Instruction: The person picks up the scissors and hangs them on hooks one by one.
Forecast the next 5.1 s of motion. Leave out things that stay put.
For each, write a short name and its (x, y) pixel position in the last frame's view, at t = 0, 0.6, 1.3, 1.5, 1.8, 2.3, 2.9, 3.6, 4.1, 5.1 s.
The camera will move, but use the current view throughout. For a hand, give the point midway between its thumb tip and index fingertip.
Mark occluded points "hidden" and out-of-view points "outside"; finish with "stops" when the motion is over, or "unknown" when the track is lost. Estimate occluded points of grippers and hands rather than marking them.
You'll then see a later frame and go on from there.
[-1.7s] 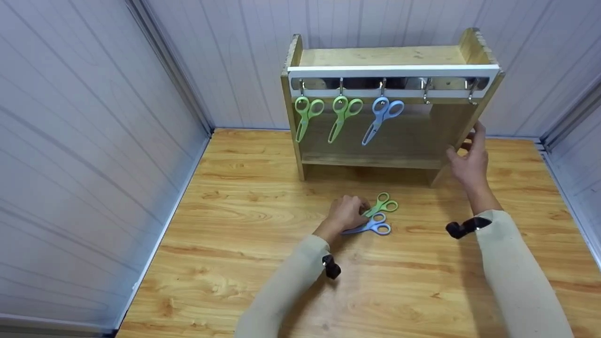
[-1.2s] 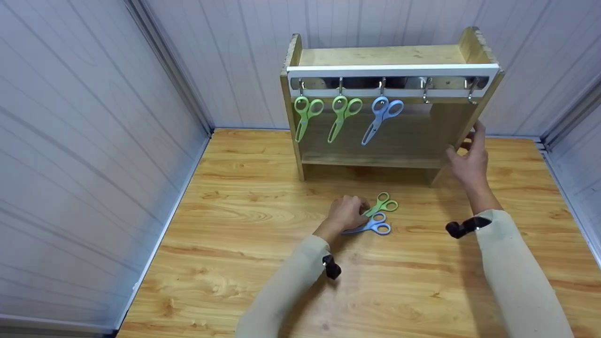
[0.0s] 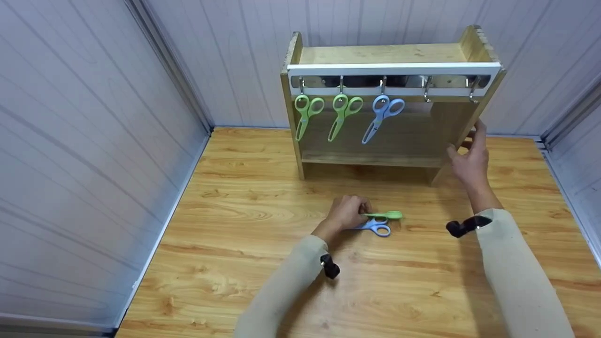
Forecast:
green scissors: (381, 215) (382, 209) (382, 208) (382, 208) (380, 205) (380, 203) (380, 199) (381, 194) (384, 190) (391, 179)
left hand: (364, 212) (365, 212) (364, 211) (365, 211) (363, 210) (364, 207) (365, 204) (363, 199) (366, 195) (374, 185)

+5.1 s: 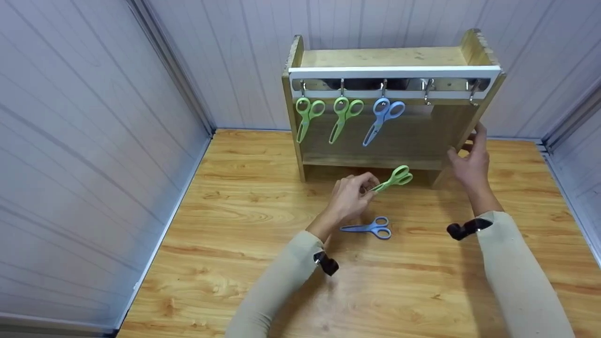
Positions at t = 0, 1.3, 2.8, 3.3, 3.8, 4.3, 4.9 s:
green scissors: (392, 181) (408, 162) (421, 136) (424, 131) (423, 123) stops
left hand: (374, 187) (390, 170) (402, 148) (405, 142) (406, 137) stops

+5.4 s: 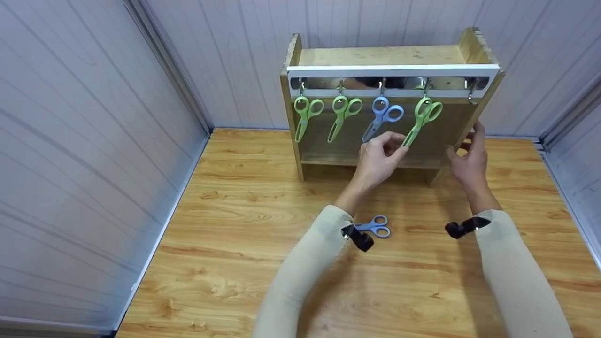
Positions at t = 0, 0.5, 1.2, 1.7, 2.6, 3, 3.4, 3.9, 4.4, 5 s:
left hand: (403, 142) (401, 144) (399, 144) (395, 150) (383, 166) (378, 174) (375, 187) (366, 201) (359, 208) (358, 217)

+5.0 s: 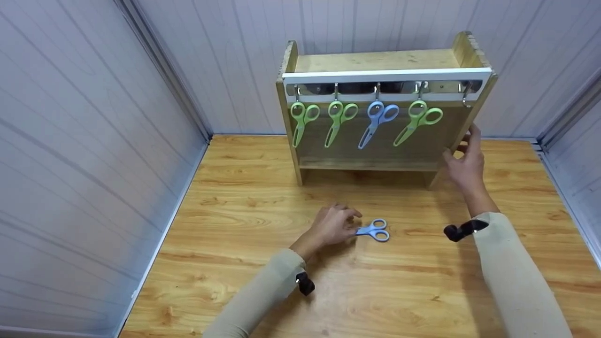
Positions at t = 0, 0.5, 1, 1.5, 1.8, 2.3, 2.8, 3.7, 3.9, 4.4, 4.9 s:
left hand: (357, 221) (355, 225) (355, 229) (356, 230) (354, 230) (353, 234) (353, 233) (353, 233) (353, 231) (356, 226) (358, 223)

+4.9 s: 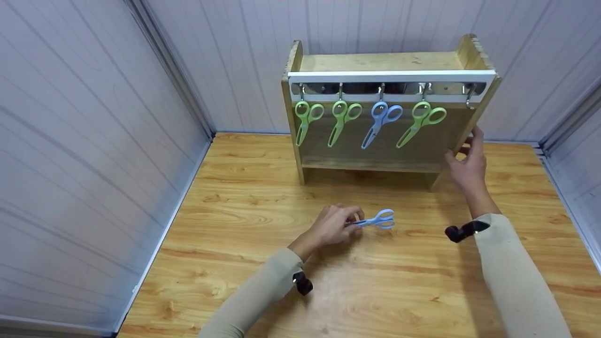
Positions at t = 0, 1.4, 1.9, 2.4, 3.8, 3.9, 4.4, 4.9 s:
blue scissors: (373, 222) (386, 203) (395, 197) (403, 190) (426, 167) (428, 165) (442, 153) (452, 144)
left hand: (359, 222) (372, 207) (381, 201) (386, 194) (409, 173) (410, 171) (421, 161) (432, 151)

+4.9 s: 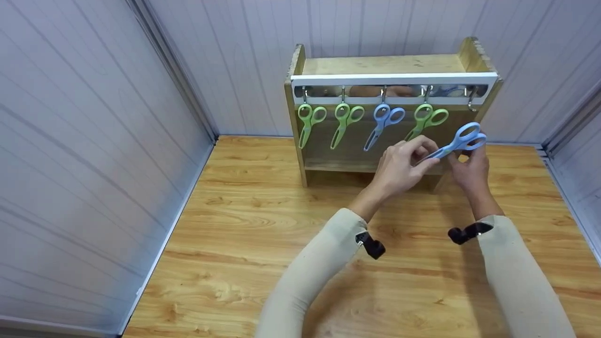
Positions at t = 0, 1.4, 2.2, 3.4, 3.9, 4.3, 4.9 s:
blue scissors: (454, 146) (466, 128) (458, 131) stops
left hand: (434, 153) (447, 139) (439, 143) (431, 146) (434, 146) (431, 148) (428, 162)

